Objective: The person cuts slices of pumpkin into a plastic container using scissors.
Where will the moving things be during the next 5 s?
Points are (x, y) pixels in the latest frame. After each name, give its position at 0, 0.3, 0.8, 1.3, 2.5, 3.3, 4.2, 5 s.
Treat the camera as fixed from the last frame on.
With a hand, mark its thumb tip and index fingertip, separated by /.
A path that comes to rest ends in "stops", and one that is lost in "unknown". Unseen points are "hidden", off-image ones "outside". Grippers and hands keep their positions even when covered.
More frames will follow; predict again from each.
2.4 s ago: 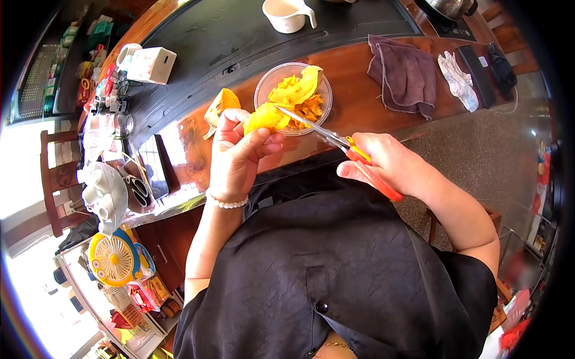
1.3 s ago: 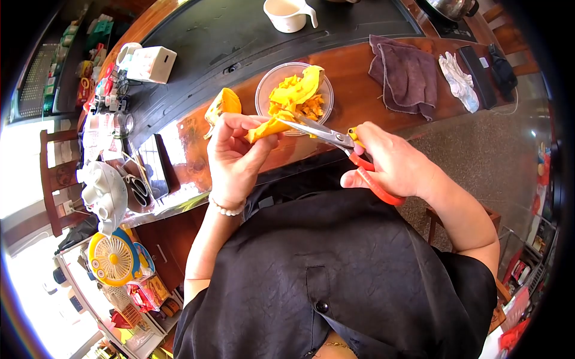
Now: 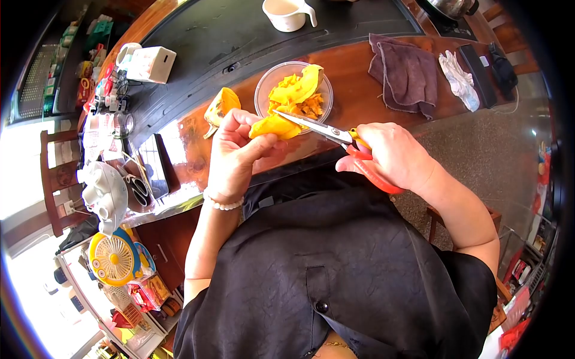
scissors with red and yellow handles: (341, 137) (343, 138) (342, 140) (344, 135) (343, 133) (344, 128) (340, 143) (331, 132)
thin pumpkin slice: (274, 127) (274, 129) (275, 124) (276, 126) (272, 120) (278, 118) (263, 119) (259, 116)
left hand: (271, 135)/(258, 126) (271, 136)/(259, 123) (270, 133)/(259, 120) (277, 134)/(264, 125) (267, 127)/(256, 120) (271, 128)/(261, 115) (265, 130)/(249, 121) (255, 124)/(248, 118)
right hand: (339, 172)/(370, 148) (346, 181)/(371, 148) (339, 175)/(370, 154) (344, 175)/(366, 139) (340, 165)/(368, 140) (342, 160)/(372, 139) (331, 168)/(356, 166) (326, 174)/(355, 132)

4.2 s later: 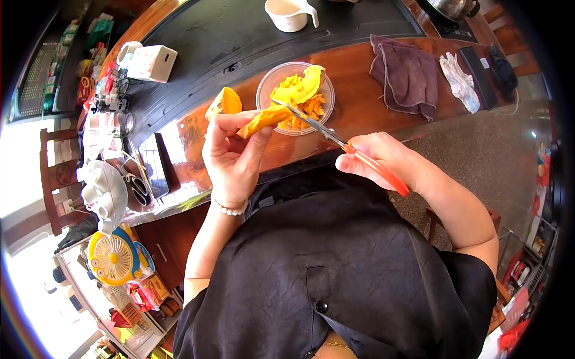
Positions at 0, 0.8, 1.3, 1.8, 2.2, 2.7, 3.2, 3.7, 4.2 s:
scissors with red and yellow handles: (341, 144) (332, 132) (329, 139) (331, 144) (336, 143) (338, 147) (338, 150) (338, 149) (337, 142)
left hand: (266, 130)/(251, 121) (257, 124)/(249, 118) (260, 125)/(250, 120) (257, 127)/(247, 120) (262, 129)/(251, 121) (259, 126)/(253, 114) (265, 127)/(256, 117) (263, 124)/(254, 114) (258, 119)/(259, 115)
right hand: (332, 169)/(357, 167) (327, 174)/(356, 133) (319, 175)/(352, 149) (323, 180)/(355, 155) (330, 175)/(361, 155) (331, 173)/(350, 168) (328, 176)/(349, 175) (326, 175)/(346, 169) (329, 167)/(351, 159)

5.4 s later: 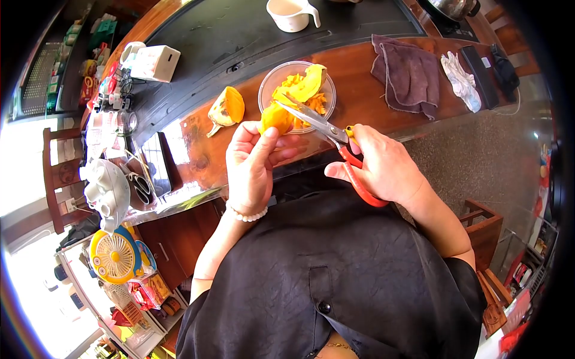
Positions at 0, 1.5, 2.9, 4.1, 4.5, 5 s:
scissors with red and yellow handles: (338, 136) (341, 146) (340, 141) (343, 147) (344, 143) (346, 141)
thin pumpkin slice: (276, 118) (277, 118) (275, 120) (277, 121) (285, 129) (282, 126)
left hand: (269, 129)/(269, 127) (266, 127)/(267, 122) (269, 127)/(272, 120) (271, 126)/(278, 119) stops
right hand: (327, 174)/(361, 146) (333, 174)/(355, 164) (333, 177)/(362, 152) (335, 176)/(364, 168) (340, 181)/(367, 157) (341, 180)/(367, 143)

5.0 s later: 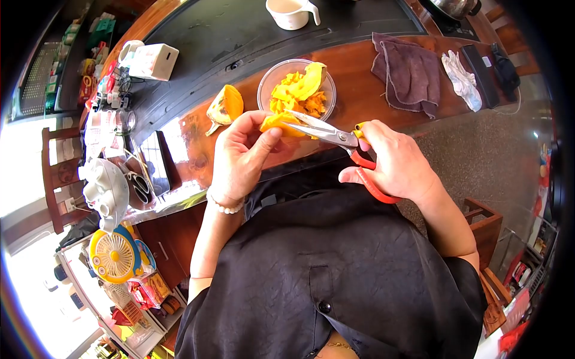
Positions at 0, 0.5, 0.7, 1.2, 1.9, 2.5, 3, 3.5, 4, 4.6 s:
scissors with red and yellow handles: (346, 140) (345, 141) (345, 139) (344, 141) (344, 138) (345, 139) (342, 135) (338, 137) (338, 147) (333, 144)
thin pumpkin slice: (281, 125) (280, 124) (278, 122) (288, 130) (274, 119) (273, 119) (264, 109) stops
left hand: (279, 129)/(279, 122) (278, 128)/(278, 120) (276, 127)/(275, 118) (285, 133)/(284, 122) (268, 120)/(273, 117) (265, 120)/(270, 116) (260, 117)/(258, 105) (264, 118)/(256, 107) (274, 123)/(261, 116) (270, 120)/(259, 114)
right hand: (341, 179)/(367, 142) (339, 173)/(367, 155) (340, 177)/(366, 145) (339, 174)/(366, 151) (337, 167)/(369, 144) (341, 167)/(368, 144) (331, 174)/(365, 141) (328, 178)/(360, 149) (328, 166)/(353, 171) (320, 181)/(351, 164)

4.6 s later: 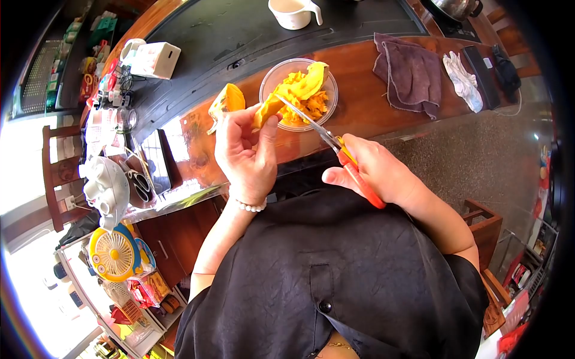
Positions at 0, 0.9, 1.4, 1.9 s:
right hand: (321, 179)/(353, 164) (323, 177)/(348, 170) (328, 168)/(349, 175) (327, 171)/(360, 159)

